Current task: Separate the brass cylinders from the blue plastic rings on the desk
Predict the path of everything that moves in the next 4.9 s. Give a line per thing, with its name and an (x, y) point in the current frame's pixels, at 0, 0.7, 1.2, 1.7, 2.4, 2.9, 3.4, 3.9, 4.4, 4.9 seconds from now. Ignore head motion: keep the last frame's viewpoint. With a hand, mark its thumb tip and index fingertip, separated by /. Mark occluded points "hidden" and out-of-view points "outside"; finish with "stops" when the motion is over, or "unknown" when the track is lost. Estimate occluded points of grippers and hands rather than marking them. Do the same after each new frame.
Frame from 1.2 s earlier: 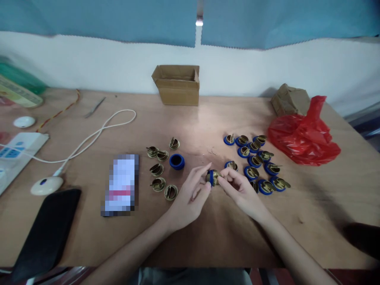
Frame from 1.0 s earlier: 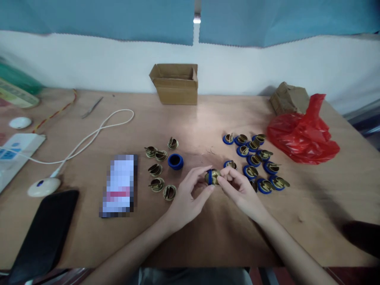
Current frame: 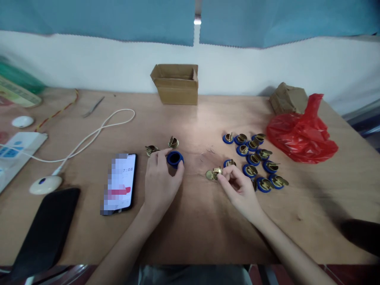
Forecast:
brass cylinder: (214, 173) (215, 174) (210, 178) (209, 180) (200, 177) (194, 177) (189, 177) (183, 178) stops
blue plastic ring: (229, 164) (229, 164) (229, 164) (229, 164) (229, 164) (229, 164) (229, 167) (215, 186) (208, 180) (207, 182)
brass cylinder: (229, 162) (229, 162) (229, 162) (229, 162) (229, 162) (229, 162) (230, 165) (217, 183) (209, 183) (209, 185)
left hand: (178, 162)/(172, 151) (192, 168)/(191, 156) (207, 178)/(210, 171) (210, 184)/(212, 176) (205, 179)/(205, 172) (200, 183)/(203, 179) (194, 186)/(203, 180) (213, 184)/(212, 173) (211, 186)/(212, 172) (209, 187)/(213, 174)
right hand: (219, 175)/(223, 182) (211, 182)/(221, 183) (211, 186)/(216, 192) (213, 188)/(220, 195) (219, 178)/(222, 190) (216, 177)/(212, 159) (233, 164)/(235, 162) (224, 176)/(224, 182) (215, 184)/(213, 178) (216, 184)/(212, 181)

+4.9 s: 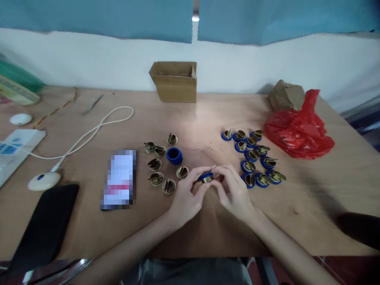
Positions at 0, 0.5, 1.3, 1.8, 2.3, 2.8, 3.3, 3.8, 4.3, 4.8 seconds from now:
blue plastic ring: (205, 176) (208, 174) (206, 173) (209, 174) (210, 178) (211, 178) (205, 183) (203, 186) stops
brass cylinder: (207, 179) (208, 177) (206, 170) (208, 170) (209, 169) (210, 162) (208, 164) (203, 169) (204, 172) (206, 175)
left hand: (208, 181)/(212, 169) (207, 180)/(211, 167) (199, 176)/(200, 172) (205, 180)/(202, 174) (204, 180)/(202, 177) (209, 181)/(210, 173) (202, 174)/(204, 181) (201, 173)/(205, 175) (198, 171)/(201, 182) (200, 172)/(203, 181)
right hand: (215, 179)/(211, 175) (215, 178)/(215, 179) (210, 178)/(212, 173) (213, 178)/(215, 172) (214, 177)/(216, 177) (224, 172)/(214, 165) (217, 176)/(209, 170) (209, 188)/(204, 186) (208, 181)/(206, 178) (204, 183)/(208, 182)

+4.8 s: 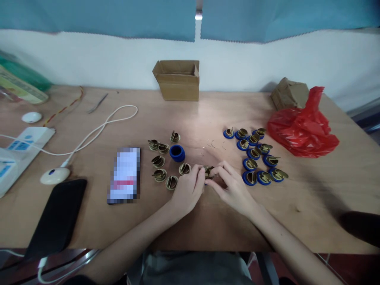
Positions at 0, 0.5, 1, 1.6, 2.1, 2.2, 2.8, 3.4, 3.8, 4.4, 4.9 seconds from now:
brass cylinder: (208, 172) (209, 170) (209, 167) (210, 169) (206, 164) (205, 163) (205, 163) (211, 172) (209, 172) (217, 166) (187, 192)
left hand: (202, 169)/(205, 178) (202, 170)/(206, 171) (205, 172)/(208, 167) (209, 175)/(210, 169) (203, 168)/(205, 162) (202, 167)/(204, 160) (205, 164)/(205, 162) (212, 179)/(212, 166) (211, 179)/(211, 166) (223, 196)/(225, 190) (240, 238)/(226, 237)
right hand: (206, 180)/(210, 179) (209, 178)/(211, 181) (212, 175)/(214, 180) (212, 178)/(216, 186) (222, 173)/(218, 177) (227, 168)/(221, 171) (218, 168)/(211, 166) (219, 162)/(213, 156) (214, 174)/(212, 168) (224, 163)/(223, 166) (192, 189)/(191, 192)

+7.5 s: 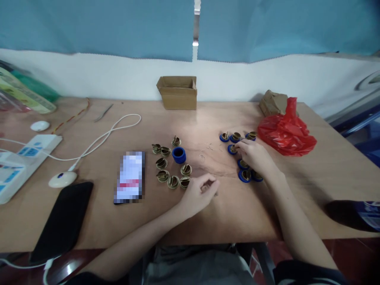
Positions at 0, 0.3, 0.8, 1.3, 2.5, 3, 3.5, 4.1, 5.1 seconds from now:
brass cylinder: hidden (214, 166) (209, 172) (209, 173) (208, 171) (210, 175) (210, 173) (210, 168) (217, 170)
left hand: (218, 183)/(217, 191) (213, 175)/(211, 165) (212, 176)/(210, 163) (211, 176)/(211, 168) (208, 175)/(210, 165) (209, 178)/(213, 168) (209, 180)/(209, 166) (211, 176)/(203, 172) (214, 179)/(208, 177)

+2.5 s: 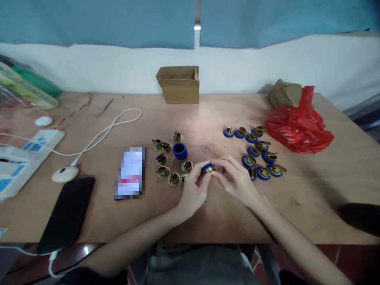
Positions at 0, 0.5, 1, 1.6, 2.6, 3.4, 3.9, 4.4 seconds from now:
blue plastic ring: (207, 167) (210, 171) (212, 169) (212, 168) (216, 169) stops
brass cylinder: (209, 169) (212, 174) (212, 172) (212, 167) (219, 170) (218, 168) stops
left hand: (210, 173)/(212, 162) (211, 176)/(215, 165) (211, 178)/(211, 164) (213, 174)/(205, 169) (217, 177)/(209, 175) (219, 176)/(211, 178) (217, 175)/(210, 177) (216, 175)/(209, 177)

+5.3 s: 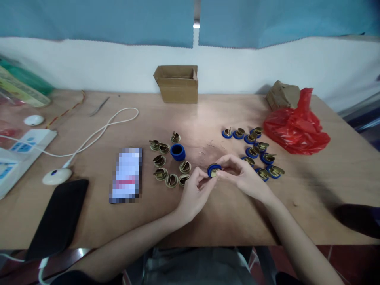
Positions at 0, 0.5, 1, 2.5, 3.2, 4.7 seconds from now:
brass cylinder: (215, 173) (216, 174) (218, 178) (214, 174) (215, 167) (214, 163)
left hand: (216, 178)/(208, 181) (217, 179)/(209, 183) (222, 182)/(211, 186) (215, 178)/(206, 182) (214, 176)/(207, 177) (212, 175)/(215, 180)
right hand: (215, 172)/(219, 167) (216, 175)/(222, 169) (218, 178)/(225, 170) (217, 175)/(222, 170) (216, 181)/(222, 170) (217, 172)/(224, 172)

